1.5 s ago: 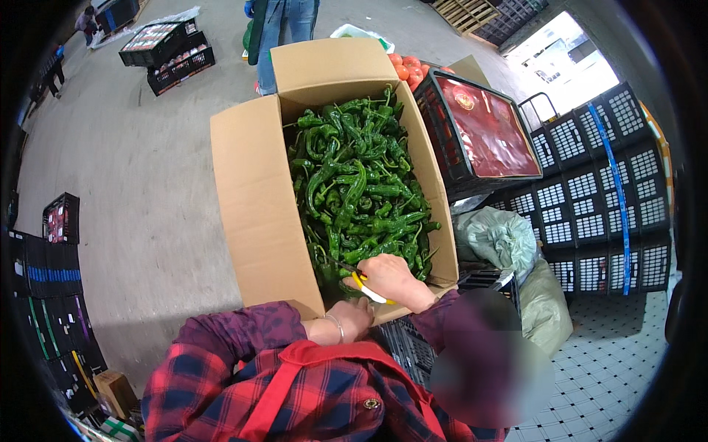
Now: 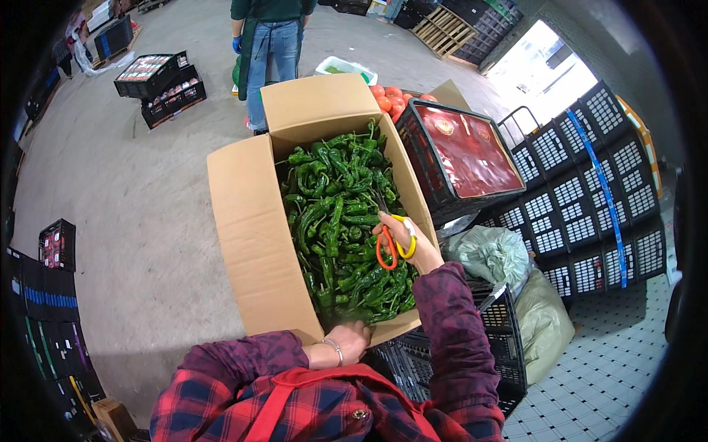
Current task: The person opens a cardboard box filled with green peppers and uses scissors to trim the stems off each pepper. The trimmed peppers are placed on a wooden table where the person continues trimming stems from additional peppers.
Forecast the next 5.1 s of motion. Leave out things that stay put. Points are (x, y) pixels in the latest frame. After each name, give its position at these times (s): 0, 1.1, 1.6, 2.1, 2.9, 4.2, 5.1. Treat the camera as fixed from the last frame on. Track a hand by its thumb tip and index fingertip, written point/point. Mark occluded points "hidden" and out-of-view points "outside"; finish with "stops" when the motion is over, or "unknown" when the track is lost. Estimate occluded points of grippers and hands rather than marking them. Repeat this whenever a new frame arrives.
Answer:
scissors with yellow and orange handles and white tape: (392, 234) (402, 233) (414, 231) (372, 199) (360, 168) (413, 331) (380, 345)
left hand: (365, 350)/(362, 334) (360, 350)/(360, 335) (359, 350)/(358, 337) (363, 347)/(360, 335) (366, 353)/(362, 340) (345, 363)/(357, 334) (332, 410)/(342, 401)
right hand: (381, 212)/(376, 234) (400, 210)/(389, 227) (405, 213)/(401, 228) (359, 177)/(358, 199) (344, 154)/(354, 175) (400, 325)/(416, 330) (370, 339)/(385, 343)

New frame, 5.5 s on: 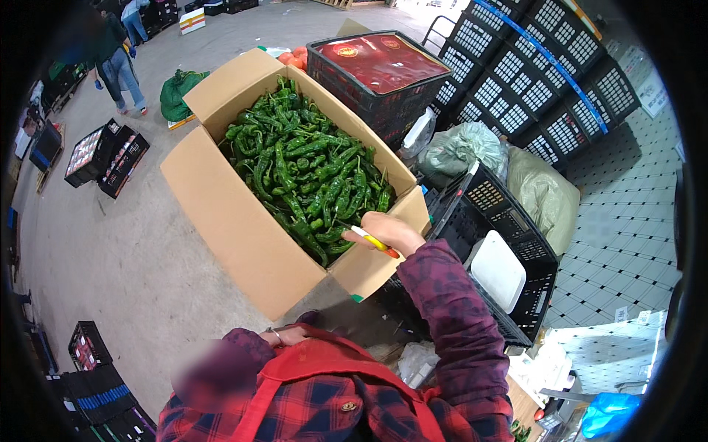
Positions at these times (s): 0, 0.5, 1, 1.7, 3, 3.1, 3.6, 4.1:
scissors with yellow and orange handles and white tape: (367, 238) (347, 270) (402, 409) outside outside outside outside outside
left hand: (313, 344)/(314, 340) (298, 336)/(299, 333) (329, 340)/(327, 334) (433, 402)/(435, 400) outside stops
right hand: (342, 233)/(376, 241) (336, 262)/(343, 257) (404, 401)/(396, 400) outside outside outside outside outside

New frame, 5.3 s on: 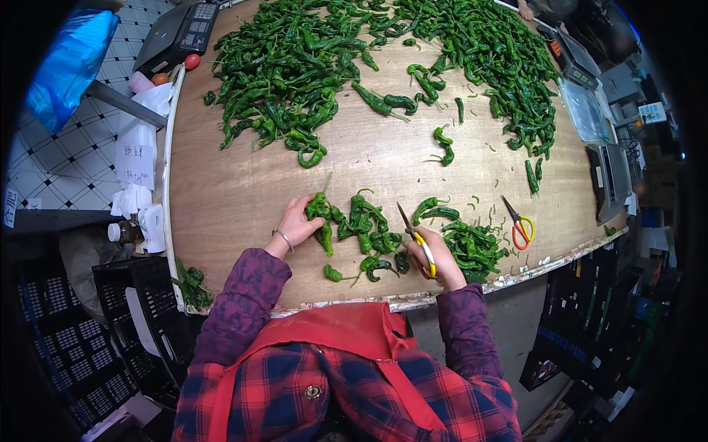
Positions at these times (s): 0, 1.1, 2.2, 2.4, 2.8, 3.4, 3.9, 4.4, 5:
scissors with yellow and orange handles and white tape: (419, 242) (416, 209) (409, 179) (379, 134) (395, 138) (436, 135) (438, 101) (429, 95) (432, 98)
small bunch of curly green peppers: (356, 232) (360, 270) stops
dark green bent pepper: (400, 104) (400, 104) (400, 104) (400, 104) (397, 96) (397, 60) stops
left hand: (322, 221)/(315, 197) (303, 251)/(309, 234) (277, 211)/(263, 191) stops
right hand: (407, 245)/(411, 234) (403, 211)/(404, 214) (398, 166)/(395, 181) (374, 119)/(368, 133) (389, 119)/(385, 131) (433, 121)/(427, 131) (444, 88)/(427, 86) (438, 82)/(423, 79) (439, 87)/(423, 83)

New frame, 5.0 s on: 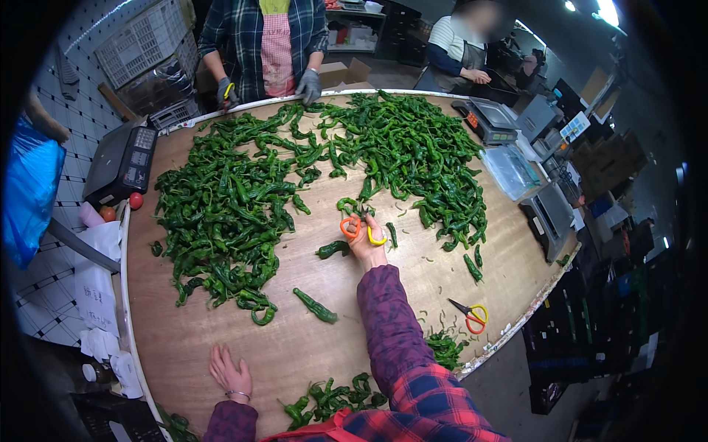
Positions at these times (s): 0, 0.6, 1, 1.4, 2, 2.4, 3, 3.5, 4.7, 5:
scissors with yellow and orange handles and white tape: (363, 227) (357, 273) (372, 281) (332, 255) (310, 275) (300, 266) (326, 289) (311, 262) (298, 269) (312, 269)
long straight green pepper: (315, 306) (315, 306) (351, 256) (414, 251) stops
long straight green pepper: hidden hidden hidden hidden hidden hidden (262, 269) (304, 339) stops
right hand: (367, 213)/(352, 214) (341, 265)/(343, 273) (358, 278)/(362, 289) (325, 249)/(331, 260) (300, 265)/(305, 279) (288, 257)/(294, 271) (313, 282)/(319, 294) (298, 255)/(302, 270) (282, 269)/(294, 280) (299, 265)/(306, 273)

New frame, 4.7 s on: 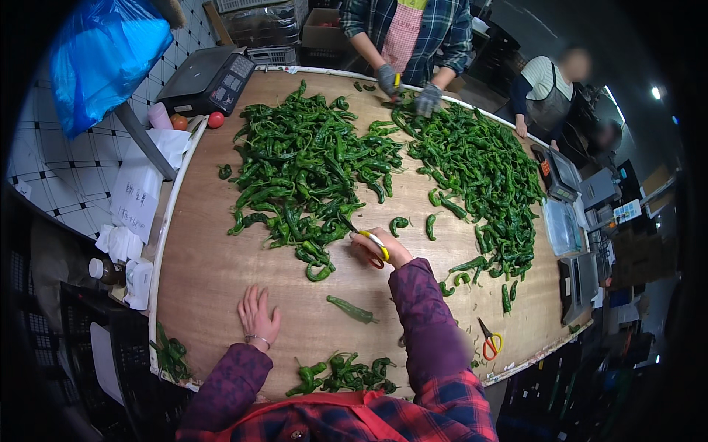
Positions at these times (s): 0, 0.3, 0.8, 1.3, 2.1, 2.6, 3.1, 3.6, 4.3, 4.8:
scissors with yellow and orange handles and white tape: (368, 241) (382, 246) (368, 283) (403, 274) (357, 268) (415, 286) (365, 293) (408, 294) (296, 277) (334, 298)
C-shaped green pepper: (319, 272) (319, 272) (319, 272) (319, 272) (319, 272) (319, 272) (319, 272) (379, 255) (385, 253) (385, 253)
pair of short green peppers: hidden hidden hidden hidden hidden (314, 253) (314, 253) (314, 253) (317, 253) (342, 275)
right hand: (354, 236)/(360, 250) (373, 237)/(373, 248) (353, 276)/(363, 290) (394, 265)/(392, 274) (345, 268)/(356, 273) (405, 275)/(403, 286) (353, 291)/(365, 295) (399, 283)/(395, 291) (293, 258)/(286, 273) (327, 279)/(322, 294)

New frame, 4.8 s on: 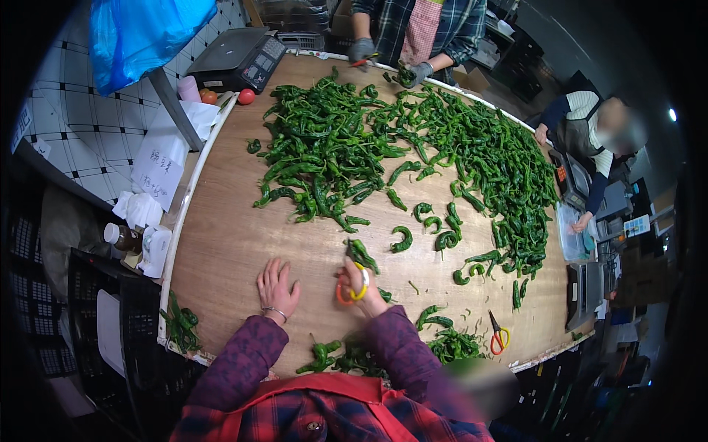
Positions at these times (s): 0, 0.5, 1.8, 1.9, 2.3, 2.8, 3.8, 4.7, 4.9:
scissors with yellow and orange handles and white tape: (353, 277) (386, 316) (418, 201) (422, 197) (428, 191) (411, 178) (393, 178) (391, 291) (377, 243)
pair of short green peppers: (362, 255) (392, 266) hidden hidden hidden hidden hidden hidden hidden
right hand: (347, 258)/(340, 273) (371, 313)/(376, 318) (417, 184)/(411, 196) (417, 179)/(414, 194) (423, 175)/(419, 187) (405, 172)/(410, 176) (394, 175)/(398, 172) (377, 294)/(380, 293) (365, 237)/(375, 253)

